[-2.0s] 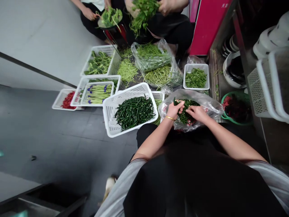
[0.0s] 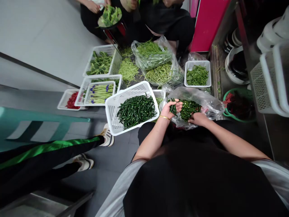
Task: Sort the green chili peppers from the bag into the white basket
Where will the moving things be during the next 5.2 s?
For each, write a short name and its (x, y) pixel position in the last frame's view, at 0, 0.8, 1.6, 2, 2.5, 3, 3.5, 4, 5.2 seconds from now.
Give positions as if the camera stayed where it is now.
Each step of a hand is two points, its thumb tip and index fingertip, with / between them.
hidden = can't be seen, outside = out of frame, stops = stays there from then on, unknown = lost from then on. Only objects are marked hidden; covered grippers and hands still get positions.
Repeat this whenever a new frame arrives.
handful of green chilies: (173, 108) (180, 110) (176, 111) (182, 114) (180, 113) (180, 118) (181, 124) (183, 122) (176, 127)
left hand: (178, 101)/(177, 102) (186, 103)/(184, 104) (185, 106)/(182, 106) (192, 107)/(187, 108) (189, 110)/(187, 112) unknown
right hand: (189, 120)/(193, 121) (186, 111)/(189, 117) (198, 108)/(196, 107) (185, 112)/(187, 115) (188, 114)/(191, 116) (173, 113)/(169, 115) (192, 112)/(194, 114) (187, 121)/(192, 123) (188, 118)/(186, 118)

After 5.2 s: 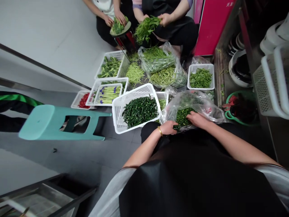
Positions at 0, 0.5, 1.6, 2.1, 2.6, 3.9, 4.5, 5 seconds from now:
handful of green chilies: (176, 127) (177, 116) (179, 122) (172, 121) (173, 120) (184, 118) (147, 108) hidden
left hand: (175, 133)/(176, 131) (185, 116)/(180, 113) (187, 121)/(185, 120) (179, 115)/(176, 115) (179, 117)/(179, 113) (188, 122)/(187, 117) (152, 99)/(153, 101) (177, 116)/(179, 121)
right hand: (189, 119)/(187, 119) (192, 112)/(193, 111) (185, 115)/(190, 124) (190, 127)/(191, 127) unknown

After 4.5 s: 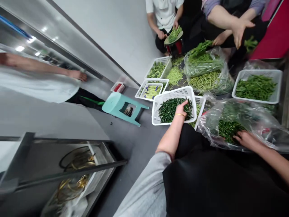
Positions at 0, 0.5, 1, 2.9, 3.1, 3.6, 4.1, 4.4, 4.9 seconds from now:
clear plastic bag of green chilies: (235, 125) (235, 125) (235, 125) (239, 121) stops
left hand: (194, 101)/(193, 104) (221, 124)/(220, 129) (235, 143)/(230, 143) (220, 112)/(216, 103) (229, 122)/(229, 123) (235, 131)/(232, 131) (242, 136)/(233, 137) (242, 127)/(236, 132) (235, 120)/(230, 126)
right hand: (231, 135)/(234, 138) (241, 133)/(249, 143) (232, 137)/(235, 148) unknown

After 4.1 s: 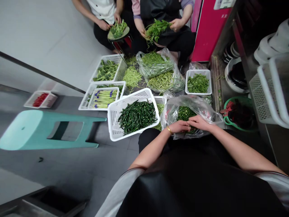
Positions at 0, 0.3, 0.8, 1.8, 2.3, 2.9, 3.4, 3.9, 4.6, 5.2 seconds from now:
handful of green chilies: hidden (186, 125) (182, 125) hidden hidden hidden hidden hidden (180, 127) (187, 127)
left hand: (194, 129)/(189, 131) (192, 122)/(190, 127) (186, 118)/(185, 123) (177, 116)/(178, 117) (175, 101)/(173, 97) (173, 99)/(171, 92) (176, 110)/(177, 105) (179, 129)/(177, 132) (183, 115)/(182, 123) (192, 118)/(191, 124)
right hand: (186, 122)/(195, 125) (188, 115)/(193, 122) (184, 112)/(188, 119) (204, 97)/(203, 95) (197, 107)/(197, 104) (194, 109)/(192, 107) (188, 120)/(182, 115) (190, 117)/(192, 117) (189, 126)/(189, 127) (195, 123)/(195, 123)

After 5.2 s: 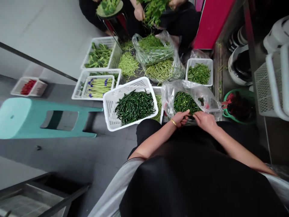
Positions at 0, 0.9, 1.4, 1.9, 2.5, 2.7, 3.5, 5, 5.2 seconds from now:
handful of green chilies: (186, 118) (189, 111) (179, 111) (172, 109) (180, 114) (180, 110) (184, 119) (178, 115) (178, 116)
left hand: (191, 110)/(191, 115) (191, 113)/(192, 111) (184, 102)/(184, 107) (179, 101)/(175, 107) (188, 106)/(188, 109) (187, 100)/(186, 104) (194, 116)/(187, 118) (184, 104)/(181, 110) (184, 110)/(184, 110)
right hand: (194, 115)/(194, 115) (194, 110)/(196, 113) (182, 112)/(185, 117) (205, 89)/(204, 88) (195, 103)/(194, 105) (188, 108)/(188, 110) (189, 112)/(192, 114) (191, 114)/(191, 117) (198, 101)/(199, 103)

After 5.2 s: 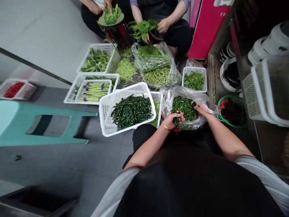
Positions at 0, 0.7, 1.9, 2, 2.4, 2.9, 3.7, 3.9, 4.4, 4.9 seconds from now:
handful of green chilies: (176, 120) (179, 120) (170, 112) (169, 114) (178, 120) (175, 123) (166, 115) (171, 115) (176, 120) (173, 121)
left hand: (182, 114)/(181, 114) (187, 113)/(182, 114) (175, 106)/(174, 109) (176, 109)/(175, 110) (185, 112)/(180, 111) (185, 119)/(182, 118) (172, 112)/(173, 111) (178, 114)/(176, 113) (185, 115)/(180, 115) (177, 125)/(178, 124)
right hand: (194, 106)/(195, 108) (181, 121)/(185, 126) unknown

